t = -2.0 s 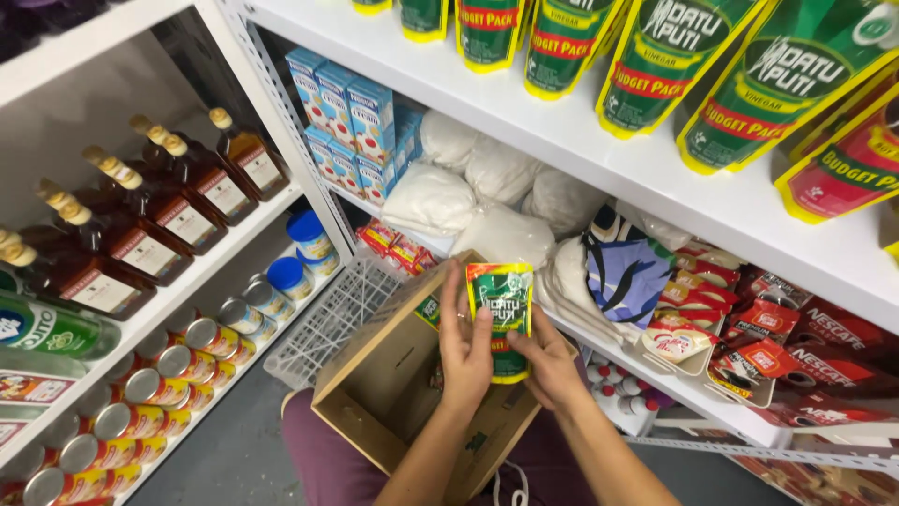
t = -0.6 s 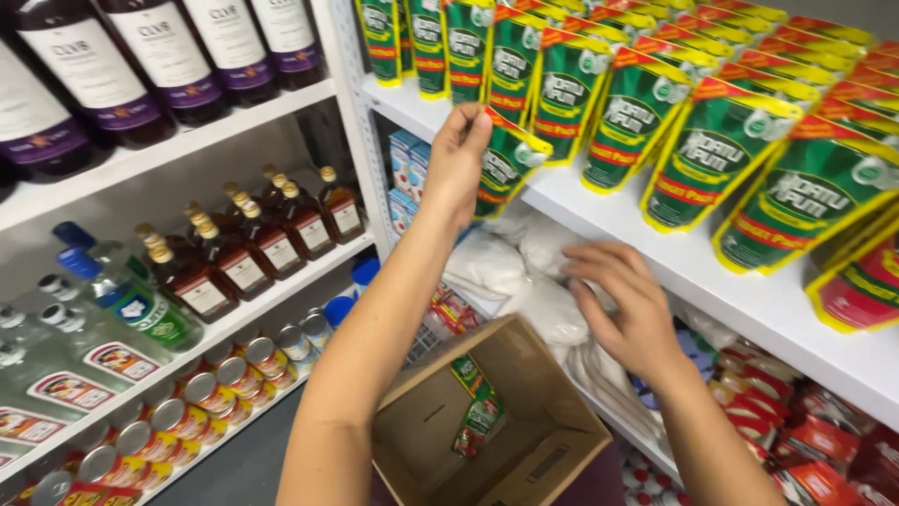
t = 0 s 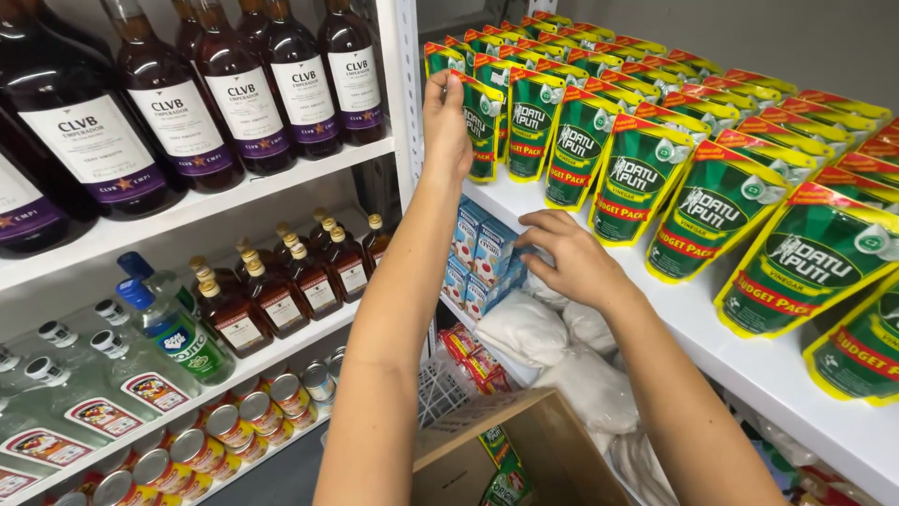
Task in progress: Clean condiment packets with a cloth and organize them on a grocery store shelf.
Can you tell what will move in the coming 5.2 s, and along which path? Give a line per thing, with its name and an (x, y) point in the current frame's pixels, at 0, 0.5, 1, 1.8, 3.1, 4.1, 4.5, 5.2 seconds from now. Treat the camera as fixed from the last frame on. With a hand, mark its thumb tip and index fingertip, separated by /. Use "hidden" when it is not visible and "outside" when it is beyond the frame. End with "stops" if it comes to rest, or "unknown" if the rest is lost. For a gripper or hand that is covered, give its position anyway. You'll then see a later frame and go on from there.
green Datu Puti vinegar pouch: (479, 129) (486, 116) (485, 108) (481, 146) stops
green Datu Puti vinegar pouch: (497, 448) (497, 448) (497, 448) (497, 448) hidden (522, 408) (560, 473) (479, 476)
blue patterned cloth: (720, 442) (720, 442) (720, 442) (720, 442) (720, 442) (720, 442) (698, 427) (667, 456)
open brown cardboard box: (513, 457) (513, 457) (513, 457) (513, 457) (487, 491) stops
left hand: (453, 76)/(459, 73) (506, 148)/(449, 116) (505, 158)/(462, 122) (509, 226)/(493, 193) (491, 475)/(483, 469) (514, 428)/(510, 417) (546, 449)/(541, 423) (480, 386)/(491, 402)
right hand: (526, 261)/(521, 247) (523, 262)/(521, 250) (524, 262)/(522, 248) (529, 255)/(529, 246) outside/(540, 477) (571, 459)/(566, 435) (714, 442)/(763, 425) (684, 447)/(706, 430)

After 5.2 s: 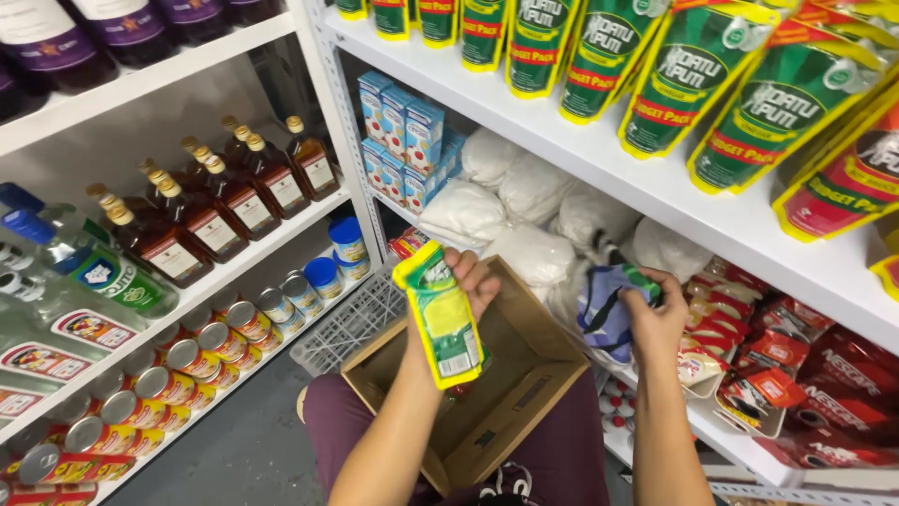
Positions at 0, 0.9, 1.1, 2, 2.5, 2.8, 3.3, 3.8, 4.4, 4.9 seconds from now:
green Datu Puti vinegar pouch: (441, 315) (450, 269) (452, 263) (504, 297) (482, 267) (471, 290) (455, 272) (496, 294) (538, 282) (489, 301)
blue patterned cloth: (612, 302) (450, 351) (525, 335) (495, 377) (463, 297) (451, 258) (448, 308) (526, 347) (530, 344) (461, 291)
left hand: (436, 260)/(449, 272) (436, 233)/(467, 231) (431, 222)/(445, 224) (503, 298)/(495, 276) (423, 267)/(484, 255) (423, 271)/(475, 251) (423, 265)/(461, 243) (488, 274)/(493, 228) (546, 317)/(545, 262) (463, 274)/(496, 246)
right hand: (626, 292)/(644, 274) (490, 394)/(479, 386) (556, 320)/(554, 300) (526, 322)/(525, 302) (472, 374)/(465, 346) (475, 329)/(464, 297) (461, 367)/(454, 346) (558, 303)/(546, 283) (570, 306)/(561, 286) (463, 371)/(458, 342)

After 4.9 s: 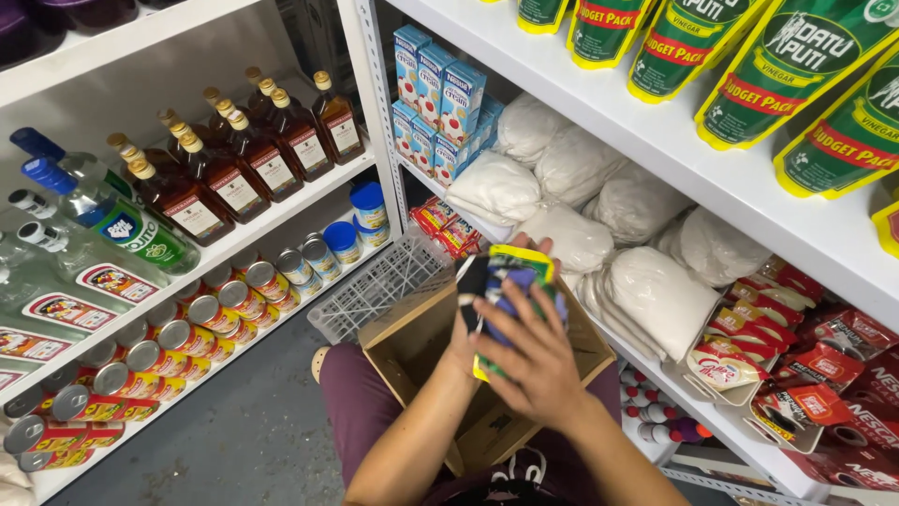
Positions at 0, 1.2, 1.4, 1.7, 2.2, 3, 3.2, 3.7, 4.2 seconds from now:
green Datu Puti vinegar pouch: (514, 295) (479, 265) (497, 269) (518, 266) (542, 283) (550, 298) (542, 285) (553, 254) (634, 184)
blue patterned cloth: (506, 298) (656, 279) (646, 270) (661, 266) stops
left hand: (485, 263)/(520, 235) (444, 233)/(460, 210) (470, 232)/(481, 218) (513, 237)/(493, 210) (523, 240)/(535, 232) (533, 256)/(540, 261) (534, 254)/(538, 261) (541, 212)/(550, 222) (548, 80)/(518, 32)
right hand: (481, 365)/(478, 335) (704, 257)/(707, 249) (671, 291)/(674, 265) (594, 285)/(591, 259) (533, 313)/(544, 273) (578, 284)/(580, 282) (574, 279)/(580, 275) (587, 250)/(592, 223) (693, 163)/(674, 157)

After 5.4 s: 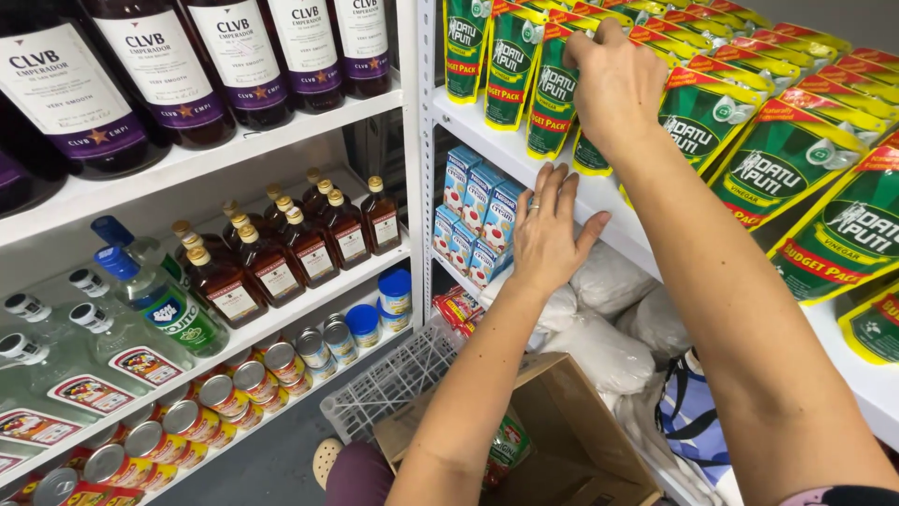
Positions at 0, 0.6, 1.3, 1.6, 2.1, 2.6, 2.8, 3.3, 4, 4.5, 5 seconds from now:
green Datu Puti vinegar pouch: (555, 89) (559, 94) (572, 93) (570, 99) (601, 81) stops
green Datu Puti vinegar pouch: (593, 148) (593, 148) (593, 148) (593, 148) (593, 148) (621, 134) (622, 146) (615, 137) (618, 165) (618, 165) (619, 136)
green Datu Puti vinegar pouch: (684, 134) (684, 134) (684, 134) (684, 134) (684, 134) (684, 134) (684, 134) (684, 134) (683, 160) (696, 166) (703, 163)
left hand: (606, 215)/(572, 175) (581, 213)/(567, 173) (565, 163)/(545, 155) (567, 165)/(549, 153) (621, 101)/(618, 89) (635, 79)/(652, 77) (642, 81)/(668, 79) (617, 77)/(654, 81) (690, 112)/(709, 109) (717, 121)/(727, 114) (629, 97)/(663, 86)
right hand: (592, 70)/(574, 63) (592, 209)/(585, 196) (594, 232)/(587, 220) stops

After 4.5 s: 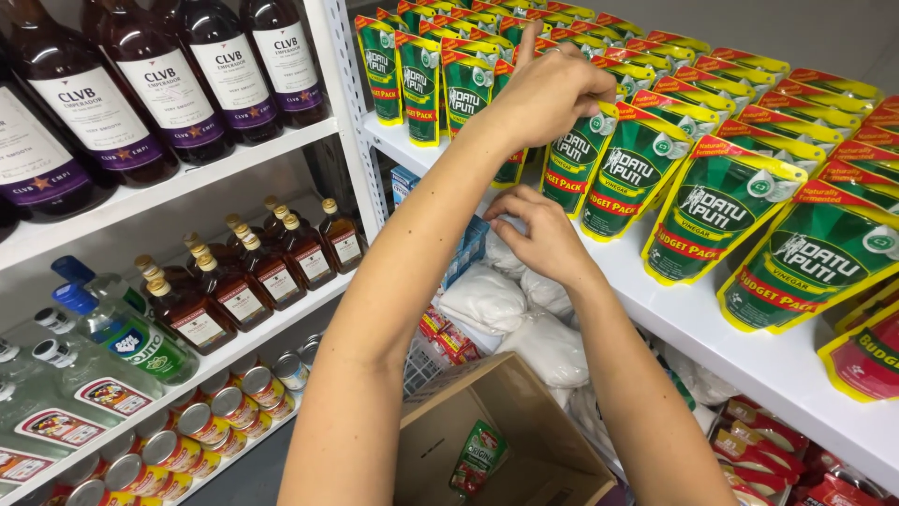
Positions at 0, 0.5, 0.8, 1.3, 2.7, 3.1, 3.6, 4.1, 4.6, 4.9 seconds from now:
green Datu Puti vinegar pouch: (466, 96) (466, 96) (466, 96) (466, 96) (468, 112) stops
green Datu Puti vinegar pouch: (510, 157) (516, 132) stops
left hand: (596, 110)/(603, 103) (523, 94)/(551, 82) (539, 81)/(553, 82) (530, 45)/(545, 33) (455, 65)/(490, 53) (462, 73)/(492, 57) (453, 69)/(488, 58) (498, 80)/(518, 48) (508, 72)/(518, 68) (472, 74)/(505, 65)

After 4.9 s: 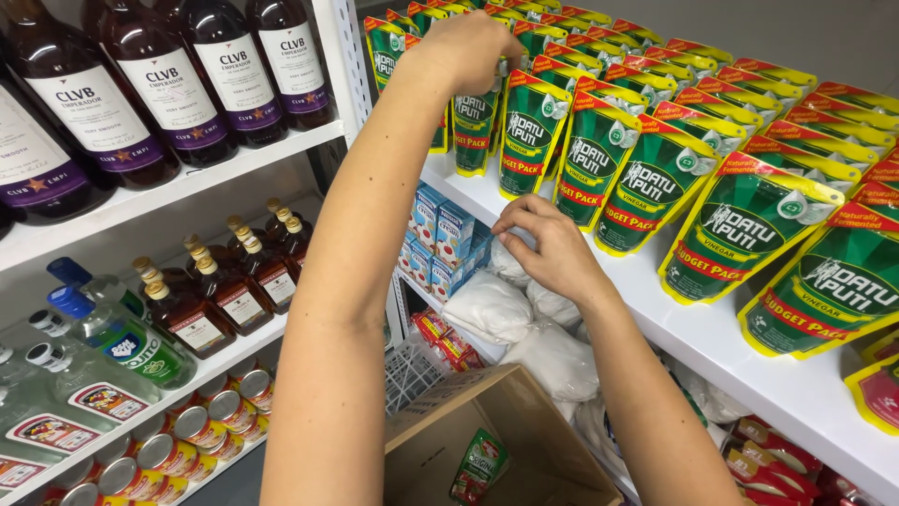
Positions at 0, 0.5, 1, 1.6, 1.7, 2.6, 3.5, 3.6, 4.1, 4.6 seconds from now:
green Datu Puti vinegar pouch: (473, 118) (476, 117) (477, 117) (479, 117) (479, 116) (500, 152) (500, 152) (500, 152) hidden hidden
blue patterned cloth: hidden hidden hidden hidden hidden hidden (653, 402) (653, 402) (619, 389) (560, 410)
left hand: (482, 73)/(516, 65) (481, 70)/(502, 64) (483, 73)/(500, 62) (484, 72)/(500, 61) (480, 71)/(502, 60) (572, 17)/(584, 12) (556, 289)/(570, 281) (550, 320)/(564, 312) (520, 392)/(531, 389) (516, 420)/(523, 417)
right hand: (502, 238)/(500, 231) (502, 238)/(499, 232) (501, 237)/(500, 230) (501, 237)/(499, 229) (501, 237)/(499, 230) (505, 233)/(502, 227) (527, 347)/(524, 331) (554, 374)/(549, 365) (631, 378)/(645, 345) (567, 401)/(592, 373)

